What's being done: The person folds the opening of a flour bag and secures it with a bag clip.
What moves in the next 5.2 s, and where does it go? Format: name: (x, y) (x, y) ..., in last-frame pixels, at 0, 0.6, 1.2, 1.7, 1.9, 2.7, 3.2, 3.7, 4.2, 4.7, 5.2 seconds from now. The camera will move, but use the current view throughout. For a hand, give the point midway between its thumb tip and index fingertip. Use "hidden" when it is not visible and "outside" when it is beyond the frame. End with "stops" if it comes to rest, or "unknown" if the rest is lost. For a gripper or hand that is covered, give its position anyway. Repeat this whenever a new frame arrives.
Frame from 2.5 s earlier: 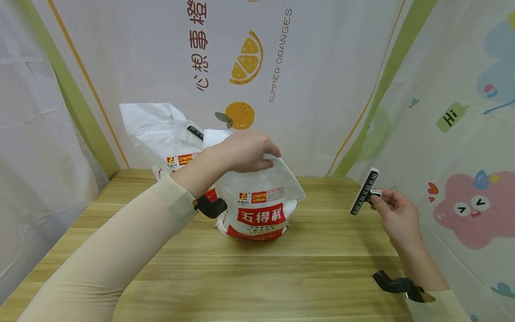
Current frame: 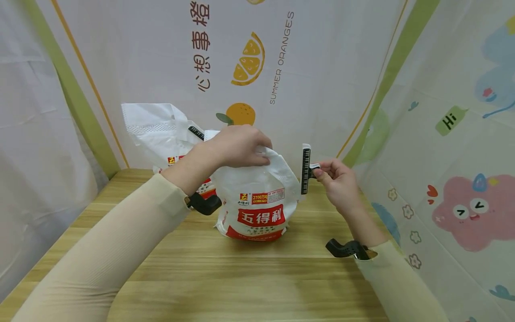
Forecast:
black and white bag clip: (307, 170) (290, 175) (287, 177) (283, 176) (284, 176) (287, 175) stops
left hand: (264, 160) (264, 160) (262, 155) (261, 154) (261, 154) (267, 153) (269, 147) (267, 145) (257, 142) (255, 138) (245, 133)
right hand: (310, 170) (295, 173) (291, 173) (287, 173) (287, 173) (294, 178) (297, 196) stops

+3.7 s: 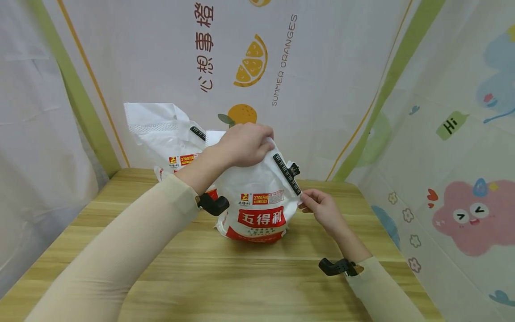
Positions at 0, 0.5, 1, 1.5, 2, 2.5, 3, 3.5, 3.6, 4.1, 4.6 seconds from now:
left hand: (269, 146) (259, 143) (257, 140) (247, 134) (214, 140) (212, 146) (218, 182) (219, 190) (221, 195) (227, 203) (239, 212)
right hand: (296, 198) (295, 200) (295, 199) (295, 199) (298, 197) (299, 198) (297, 199) (297, 201) (295, 204) (287, 209) (274, 215)

